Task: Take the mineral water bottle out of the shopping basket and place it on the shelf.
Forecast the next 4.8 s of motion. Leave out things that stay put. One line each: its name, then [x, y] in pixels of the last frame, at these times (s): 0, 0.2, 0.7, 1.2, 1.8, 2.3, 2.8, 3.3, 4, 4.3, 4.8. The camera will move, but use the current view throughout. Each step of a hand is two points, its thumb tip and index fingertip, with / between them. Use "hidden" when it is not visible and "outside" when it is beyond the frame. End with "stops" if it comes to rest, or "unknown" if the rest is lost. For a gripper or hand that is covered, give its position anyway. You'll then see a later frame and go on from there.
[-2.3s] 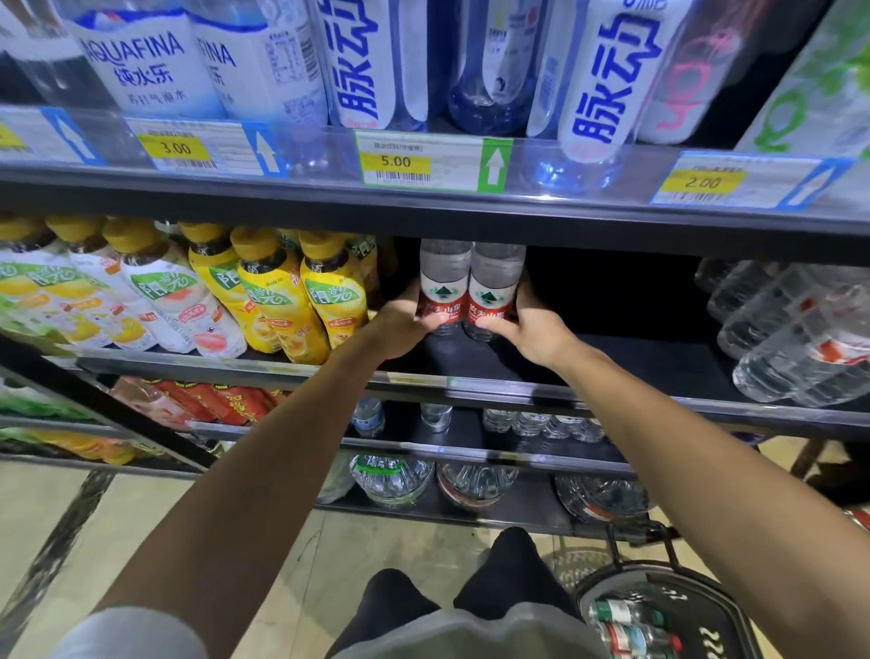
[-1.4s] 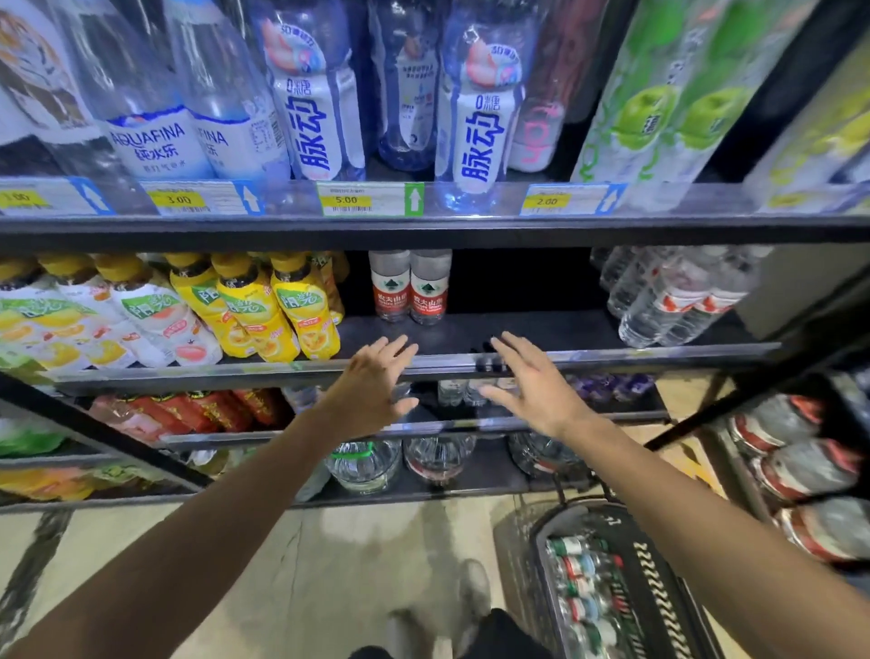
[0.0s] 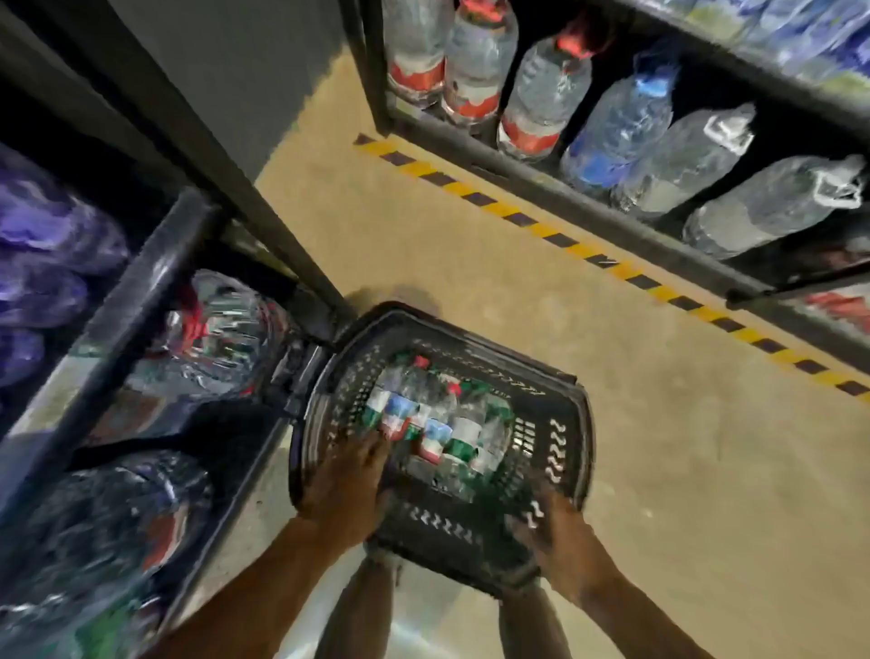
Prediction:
red-label water bottle: [404, 398] [404, 398] [407, 400] [384, 397] [390, 399] [364, 383] hidden hidden hidden hidden hidden
red-label water bottle: [439, 423] [439, 423] [439, 423] [439, 412] [439, 426] [447, 391] hidden hidden hidden hidden hidden
left hand: [392, 486]/[386, 430] [395, 451]/[392, 415] [411, 432]/[394, 408] [391, 434]/[380, 410] [399, 428]/[391, 406] [379, 439]/[379, 395] unknown
right hand: [504, 525]/[520, 481] [469, 484]/[482, 447] [458, 454]/[473, 425] [408, 431]/[456, 420] [432, 454]/[436, 429] [435, 403]/[426, 401] unknown

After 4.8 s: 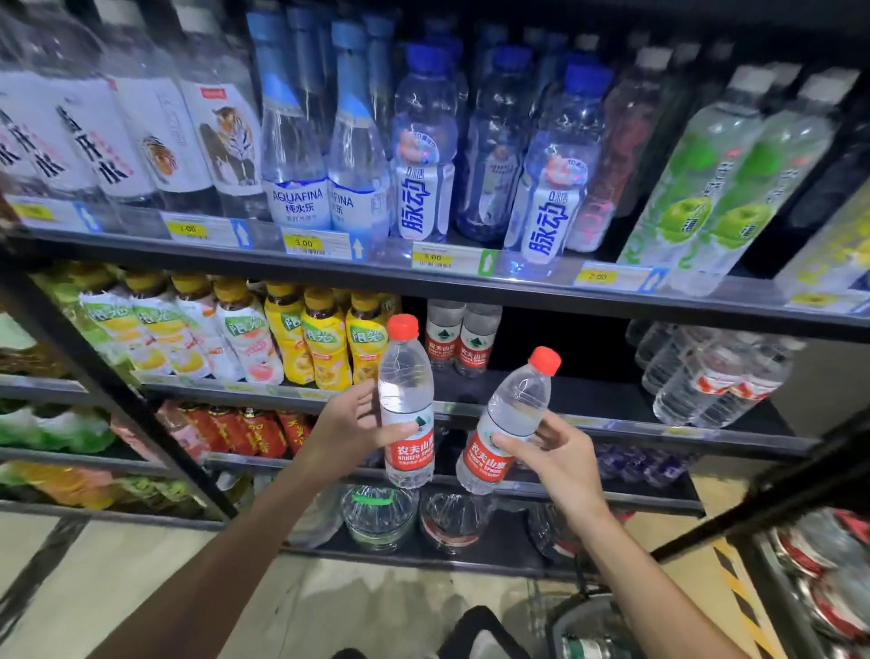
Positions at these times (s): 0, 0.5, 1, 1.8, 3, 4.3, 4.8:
red-label water bottle: [406, 402] [425, 369] [411, 366] [441, 348] [441, 350] [443, 344] [443, 344]
red-label water bottle: [506, 421] [515, 387] [488, 358] [482, 354] [480, 355] [480, 346] [480, 346]
left hand: [418, 429]/[408, 385] [435, 401]/[425, 351] [419, 399]/[415, 349] [444, 377]/[441, 330] [435, 389]/[428, 351] [436, 397]/[414, 350] [470, 522]/[491, 472]
right hand: [495, 442]/[508, 409] [494, 417]/[520, 372] [475, 380]/[495, 346] [474, 369]/[491, 354] [464, 379]/[477, 355] [483, 406]/[518, 363] [612, 585]/[623, 541]

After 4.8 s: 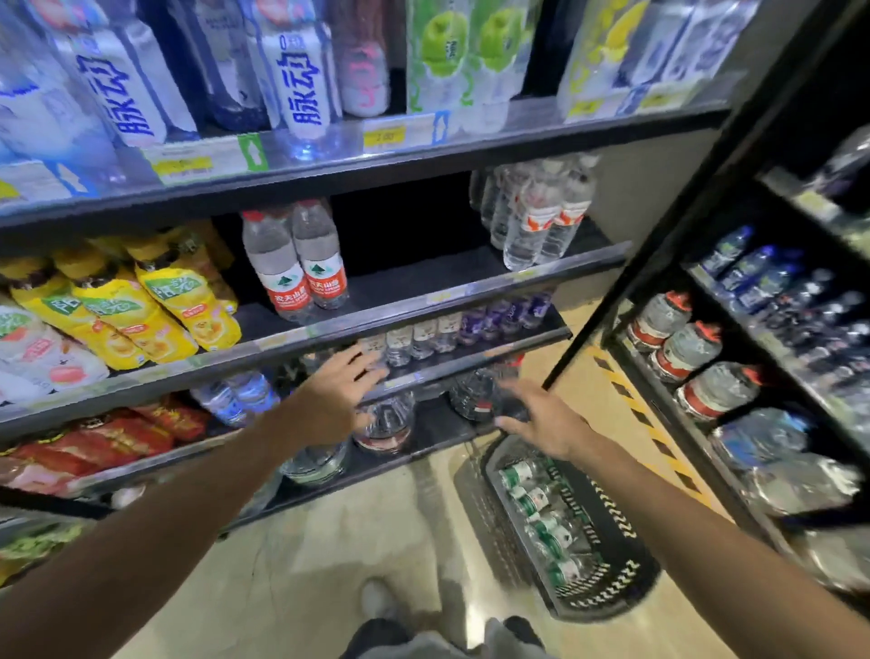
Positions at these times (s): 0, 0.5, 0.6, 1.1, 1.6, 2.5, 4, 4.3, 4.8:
green-label water bottle: hidden hidden hidden [567, 538] [567, 538] [557, 514] [645, 381] [660, 379] [580, 381]
green-label water bottle: hidden hidden hidden [582, 562] [582, 562] [576, 567] [723, 449] [745, 435] [662, 395]
left hand: [364, 423]/[371, 373] [594, 547]/[601, 510] [606, 535]/[615, 502] [578, 491]/[591, 474] [557, 540]/[561, 521] [548, 527]/[559, 510] [643, 403]/[642, 384] [669, 405]/[651, 377] [603, 420]/[560, 369]
right hand: [496, 419]/[500, 382] [707, 615]/[714, 590] [715, 616]/[721, 605] [633, 555]/[639, 551] [562, 561]/[567, 558] [560, 562]/[578, 579] [686, 447]/[706, 451] [760, 427]/[726, 432] [660, 408]/[663, 390]

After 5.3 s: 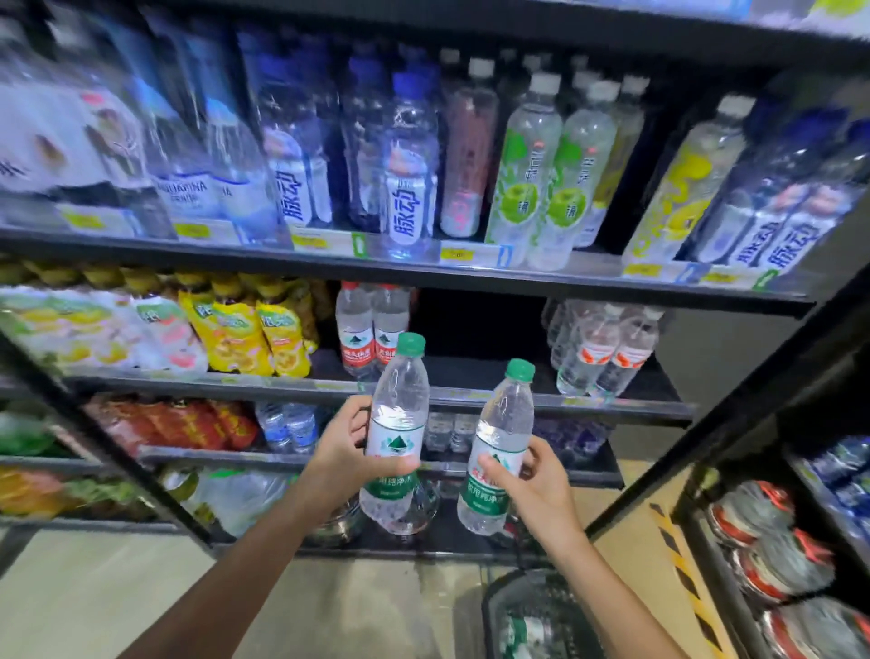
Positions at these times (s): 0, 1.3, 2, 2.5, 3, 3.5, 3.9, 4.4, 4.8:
green-label water bottle: [396, 429] [452, 358] [460, 345] [463, 331] [462, 331] [463, 323] [466, 309] stops
green-label water bottle: [498, 447] [526, 366] [508, 335] [507, 336] [508, 337] [502, 328] [499, 314] stops
left hand: [420, 469]/[393, 408] [465, 392]/[456, 349] [473, 373]/[462, 328] [478, 353]/[456, 325] [464, 364]/[448, 347] [460, 349]/[449, 333] [464, 330]/[452, 318] [468, 349]/[451, 323] [471, 411]/[477, 376]
right hand: [484, 468]/[503, 447] [501, 377]/[534, 346] [499, 347]/[510, 338] [500, 347]/[511, 330] [494, 366]/[509, 356] [498, 348]/[512, 343] [496, 330]/[510, 328] [495, 345]/[517, 330] [517, 409]/[524, 382]

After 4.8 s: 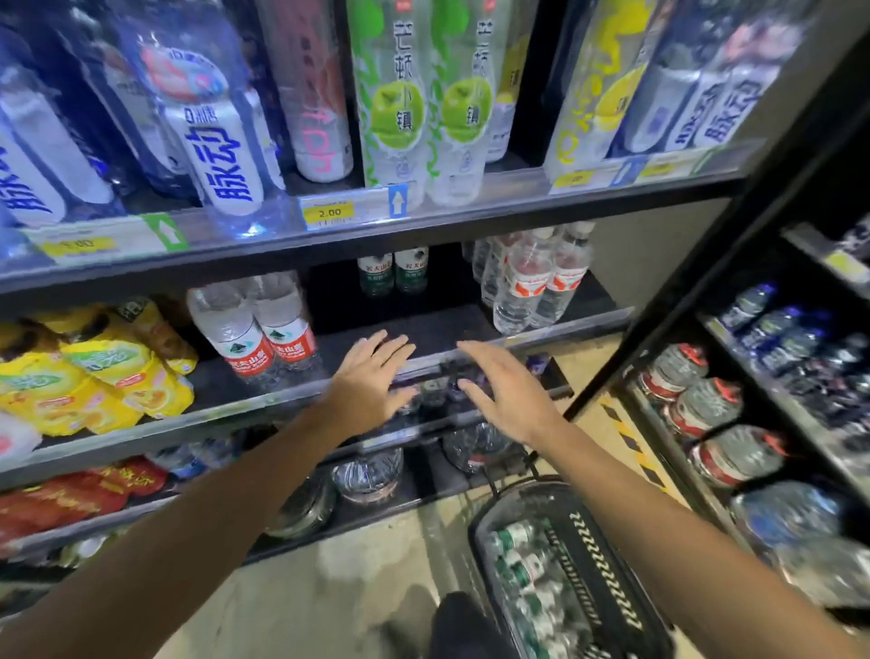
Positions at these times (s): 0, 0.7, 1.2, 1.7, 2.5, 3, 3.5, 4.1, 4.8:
green-label water bottle: hidden hidden [532, 573] [532, 573] [533, 566] [532, 572] [529, 576] [621, 554] [701, 511]
green-label water bottle: hidden hidden [545, 605] [545, 605] [551, 604] [544, 612] [542, 630] [679, 606] [799, 568]
left hand: [411, 394]/[409, 349] [597, 648]/[566, 591] [573, 577]/[578, 552] [530, 588]/[540, 563] [537, 575]/[543, 553] [537, 583]/[545, 566] [538, 589]/[537, 573] [648, 577]/[626, 548] [742, 536]/[705, 509]
right hand: [463, 380]/[464, 344] outside outside [548, 644]/[559, 630] [534, 594]/[556, 619] [523, 609]/[550, 631] [531, 623]/[540, 634] [689, 590]/[670, 604] [843, 568]/[780, 547]

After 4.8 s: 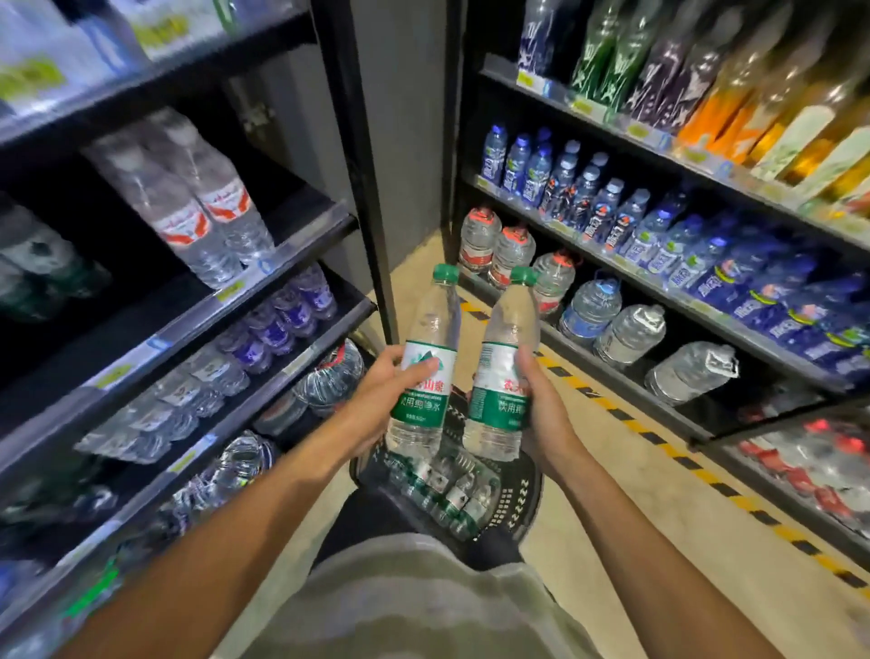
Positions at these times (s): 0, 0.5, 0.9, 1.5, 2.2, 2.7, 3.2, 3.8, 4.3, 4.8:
green-label water bottle: [426, 363] [295, 421] [46, 504] outside outside outside outside [10, 327] [32, 319] [29, 314]
green-label water bottle: [503, 365] [386, 380] [168, 422] [50, 437] [63, 320] [57, 286] [79, 286] [80, 288] [91, 281] [88, 281]
left hand: [437, 371]/[427, 359] [302, 428]/[295, 416] [22, 519]/[39, 483] outside outside outside outside [11, 337]/outside [48, 353]/[34, 342] [39, 346]/outside
right hand: [508, 352]/[486, 357] [382, 377]/[382, 387] [137, 417]/[159, 453] outside/[30, 434] [34, 371]/[39, 312] [31, 314]/[58, 288] [57, 297]/[61, 249] [58, 295]/[59, 246] [82, 316]/[100, 292] [78, 305]/[84, 254]

